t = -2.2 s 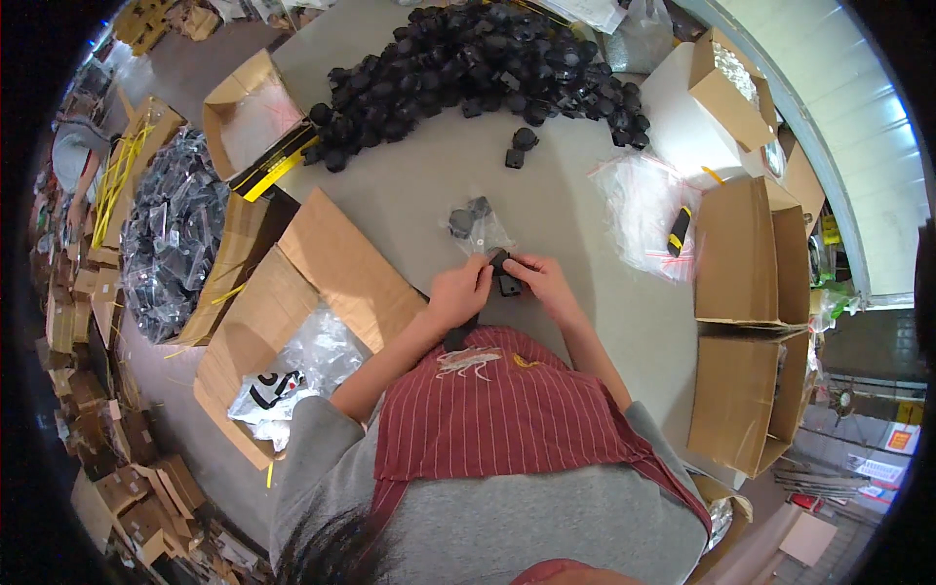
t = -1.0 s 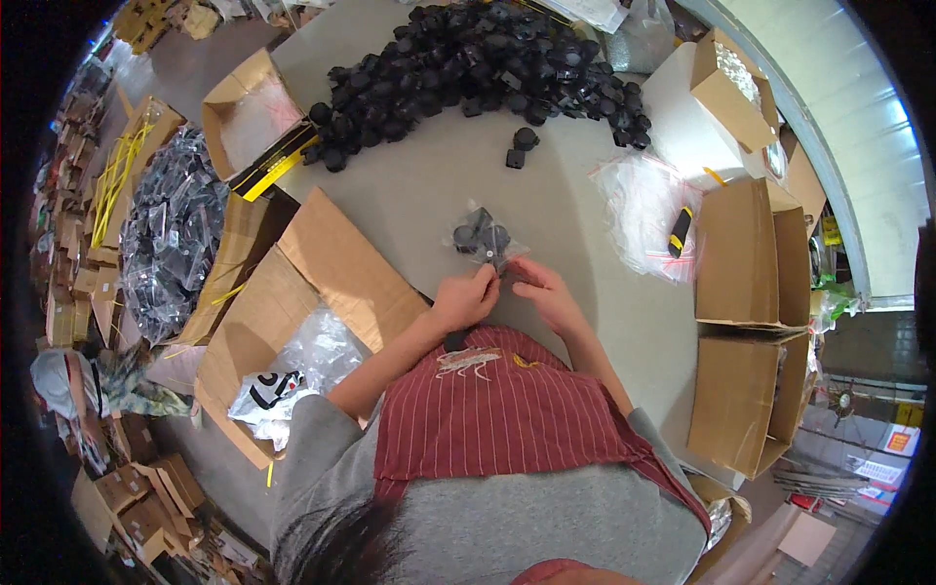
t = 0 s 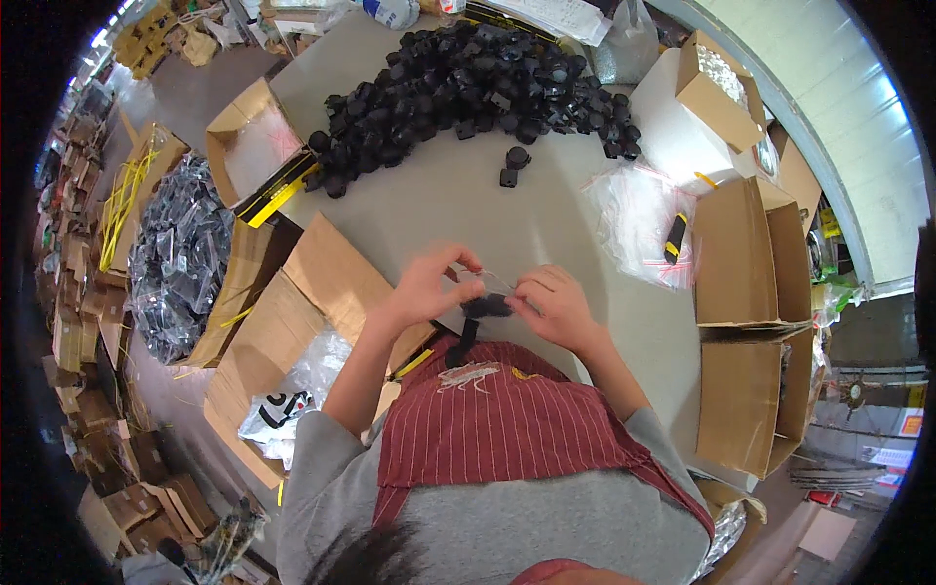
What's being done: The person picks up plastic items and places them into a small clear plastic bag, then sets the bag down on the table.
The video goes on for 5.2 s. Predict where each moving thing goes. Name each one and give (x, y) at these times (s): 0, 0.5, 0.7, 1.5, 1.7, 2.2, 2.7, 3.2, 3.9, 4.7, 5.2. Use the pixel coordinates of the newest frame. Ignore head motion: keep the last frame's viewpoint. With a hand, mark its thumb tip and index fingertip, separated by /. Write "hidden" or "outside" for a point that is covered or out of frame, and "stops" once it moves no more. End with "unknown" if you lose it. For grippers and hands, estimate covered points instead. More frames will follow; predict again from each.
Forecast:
clear zip bag with black casters: (487, 297) (492, 299) (492, 295) (502, 304) (503, 309) (529, 292) (773, 316) hidden hidden hidden hidden
black caster wheel: (496, 306) (495, 304) (493, 302) (512, 300) (518, 299) (531, 297) (748, 323) hidden hidden hidden hidden
clear zip bag: hidden hidden hidden hidden hidden hidden hidden hidden hidden (493, 221) (466, 231)
left hand: (479, 282)/(473, 273) (476, 288)/(476, 284) (476, 288)/(476, 282) (485, 298)/(486, 290) (489, 300)/(492, 295) (497, 259)/(494, 256) (475, 240)/(475, 236) (468, 253)/(474, 245) (467, 261)/(472, 247) (510, 244)/(505, 243) (468, 249)/(476, 234)
right hand: (516, 305)/(522, 299) (515, 301)/(521, 296) (512, 295)/(514, 285) (502, 307)/(505, 295) (503, 315)/(509, 304) (561, 319)/(564, 314) (801, 371)/(800, 360) (715, 281)/(720, 278) (675, 210)/(678, 207) (563, 253)/(543, 245) (545, 264)/(537, 252)

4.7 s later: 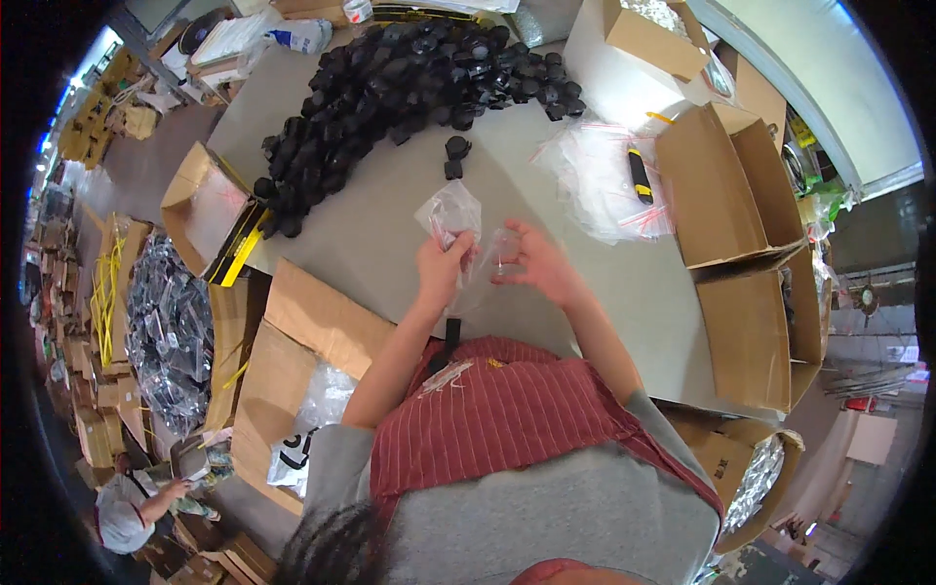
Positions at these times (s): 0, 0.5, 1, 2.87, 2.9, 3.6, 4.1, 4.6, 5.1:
clear zip bag: (484, 260) (489, 254) (470, 259) (462, 291) (460, 288) (456, 298) (459, 269) (381, 228) (402, 245)
clear zip bag: (449, 216) (426, 232) (427, 225) (441, 250) (438, 250) (438, 261) (429, 265) (366, 220) (387, 239)
black caster wheel: (456, 155) (456, 155) (456, 155) (456, 155) (456, 155) (456, 155) (456, 155) (456, 155) (458, 200)
left hand: (471, 235)/(467, 234) (432, 250)/(437, 232) (446, 238)/(447, 239) (448, 266)/(439, 258) (445, 265)/(435, 257) (464, 279)/(470, 293) (468, 293)/(461, 270) (395, 261)/(384, 250) (413, 278)/(416, 258)
right hand: (525, 230)/(506, 227) (510, 246)/(500, 236) (496, 254)/(482, 250) (476, 306)/(482, 306) (476, 306)/(484, 307) (472, 287)/(476, 299) (468, 285)/(449, 253) (444, 198)/(442, 170) (459, 218)/(454, 182)

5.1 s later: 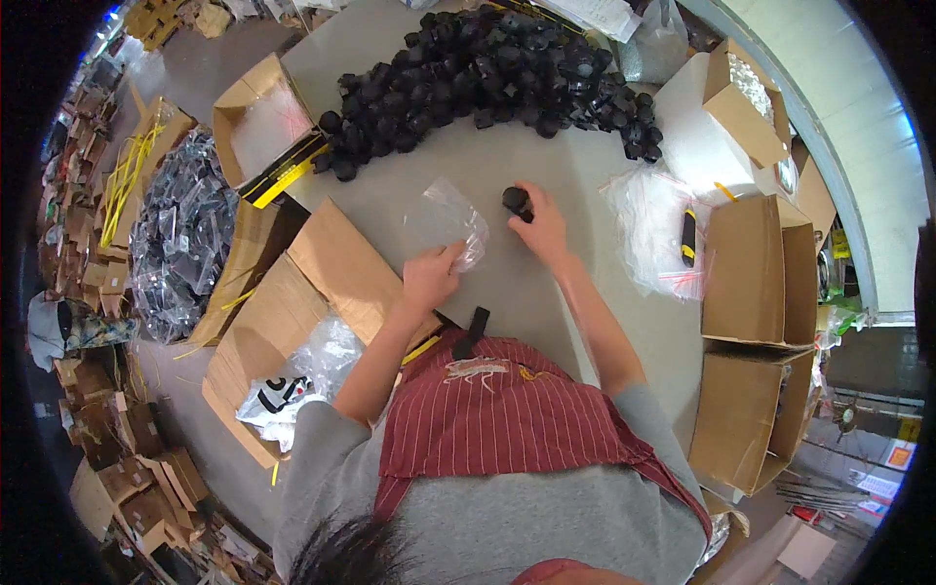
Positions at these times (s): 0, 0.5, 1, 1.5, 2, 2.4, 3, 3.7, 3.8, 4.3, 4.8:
clear zip bag: (450, 228) (460, 236) (468, 235) (460, 235) (465, 226) (460, 226) (471, 242) (478, 243) (480, 242) (484, 244) (460, 224)
clear zip bag: (437, 216) (446, 226) (451, 224) (443, 224) (449, 215) (445, 212) (452, 238) (466, 215) (467, 214) (473, 237) (463, 237)
black caster wheel: (518, 203) (504, 266) (496, 275) (502, 269) (494, 262) (478, 236) (467, 233) (476, 233) (478, 231) (470, 226) (449, 203)
left hand: (451, 263)/(460, 245) (473, 266)/(467, 265) (469, 268)/(466, 251) (472, 269)/(480, 240) (476, 260)/(487, 231) (476, 264)/(487, 245) (482, 272)/(490, 242) (480, 267)/(478, 254) (483, 271)/(480, 256) (495, 278)/(492, 264) (451, 264)/(450, 247)
right hand: (512, 220)/(519, 184) (502, 270)/(498, 248) (496, 265)/(499, 265) (501, 269)/(503, 252) (494, 273)/(495, 247) (488, 263)/(487, 247) (473, 262)/(476, 255) (487, 303)/(482, 288) (482, 304)/(475, 284) (473, 279)/(467, 243) (510, 219)/(501, 207)

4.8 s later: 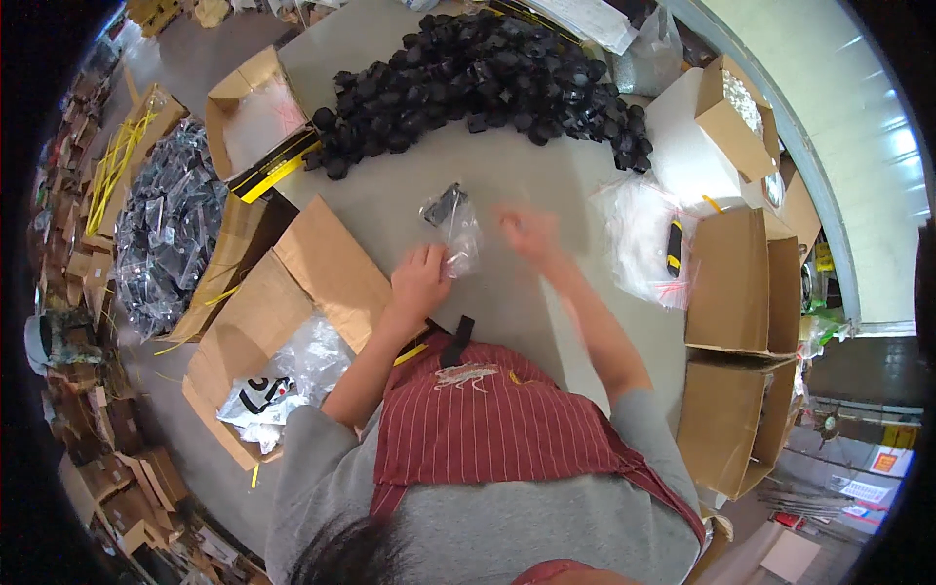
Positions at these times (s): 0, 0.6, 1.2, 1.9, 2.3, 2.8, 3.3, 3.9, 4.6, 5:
clear zip bag: (453, 227) (458, 236) (463, 246) (468, 261) (472, 265) (463, 266) (472, 266) (471, 263) (477, 240) (485, 252)
clear zip bag: (455, 240) (464, 249) (471, 258) (472, 275) (495, 292) (481, 303) (486, 316) (477, 302) (480, 275) (492, 196)
black caster wheel: (445, 205) (441, 215) (440, 223) (450, 243) (451, 248) (446, 244) (458, 246) (462, 252) (470, 227) (485, 235)
black caster wheel: hidden (529, 219) (518, 287) (498, 279) (483, 261) (473, 262) (478, 241) (480, 247) (485, 231) (497, 244)
left hand: (442, 267)/(441, 249) (450, 282)/(454, 264) (459, 293)/(464, 273) (481, 304)/(478, 281) (490, 307)/(488, 291) (464, 310)/(462, 297) (468, 313)/(470, 302) (464, 315)/(461, 300) (476, 295)/(472, 274) (499, 218)/(479, 213)
right hand: (503, 225)/(495, 212) (534, 228)/(542, 210) (514, 302)/(514, 283) (507, 299)/(506, 276) (494, 296)/(498, 279) (497, 284)/(488, 260) (466, 277)/(473, 265) (500, 292)/(484, 252) (505, 281)/(489, 251) (504, 275)/(501, 266)

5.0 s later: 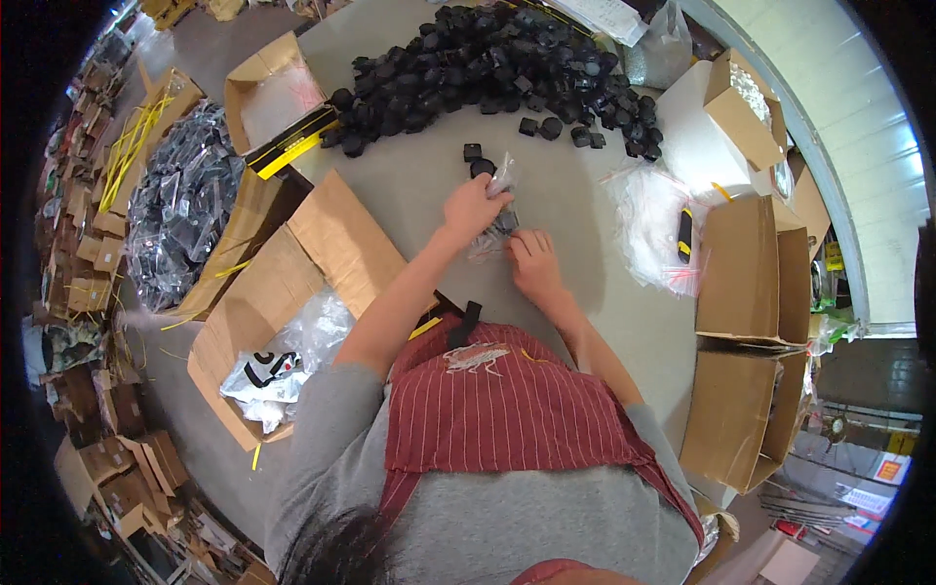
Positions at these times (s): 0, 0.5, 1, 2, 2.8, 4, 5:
clear zip bag: (494, 230) (500, 237) (505, 240) (514, 257) (515, 249) (515, 250) (510, 243)
clear zip bag: (502, 175) (498, 182) (502, 185) (528, 203) (521, 193) (534, 190) (462, 236)
black caster wheel: (494, 214) (500, 214) (507, 213) (515, 243) (517, 225) stops
black caster wheel: (506, 222) (501, 235) (502, 241) (513, 256) (511, 257) (511, 259) (516, 245)
left hand: (508, 196)/(488, 192) (506, 203)/(493, 209) (514, 214)/(491, 219) (529, 223)/(523, 202) (529, 225)/(518, 215) (514, 206)/(514, 195) (482, 269)/(478, 258)
right hand: (513, 253)/(511, 244) (511, 244)/(521, 212) (533, 260)/(528, 245) (539, 264)/(545, 238) (539, 273)/(538, 260) (509, 280)/(513, 262) (539, 264)/(537, 249)

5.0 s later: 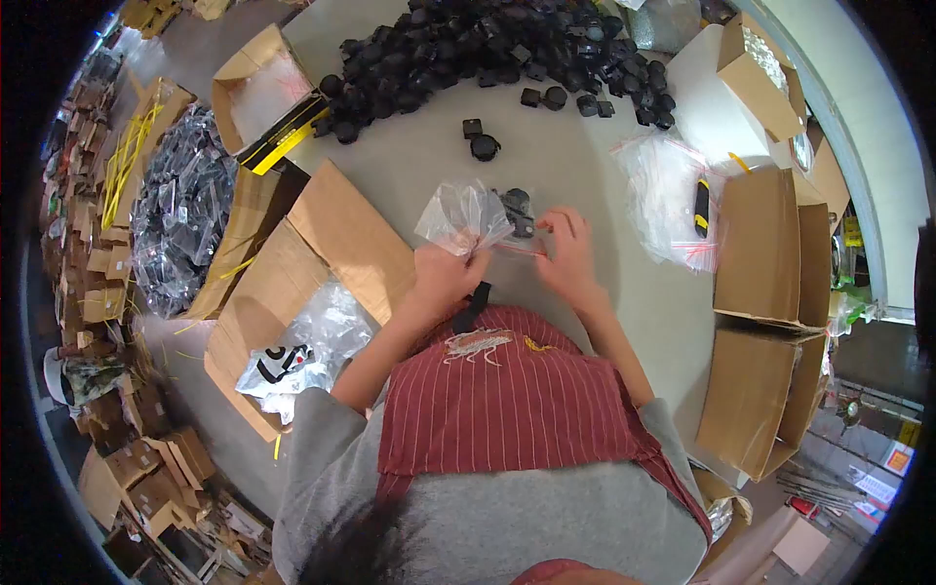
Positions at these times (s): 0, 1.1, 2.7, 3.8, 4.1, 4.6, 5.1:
clear zip bag: (515, 222) (518, 274) (809, 336) hidden hidden hidden hidden
clear zip bag: (462, 218) (493, 193) (489, 206) (556, 210) (528, 244) (477, 238) (508, 231)
black caster wheel: (513, 203) (511, 277) (801, 318) hidden hidden hidden hidden
black caster wheel: (521, 224) (528, 276) (794, 337) hidden hidden hidden hidden
left hand: (484, 251)/(480, 241) (513, 237)/(515, 221) (488, 218)/(497, 232) (538, 228)/(543, 229) (520, 214)/(526, 214) (509, 211)/(515, 214) (417, 194)/(414, 190)
right hand: (545, 244)/(542, 228) (544, 245)/(543, 237) (787, 376)/(785, 373) (576, 262)/(581, 245) (582, 261)/(580, 254) (521, 262)/(510, 249) (562, 263)/(558, 267)

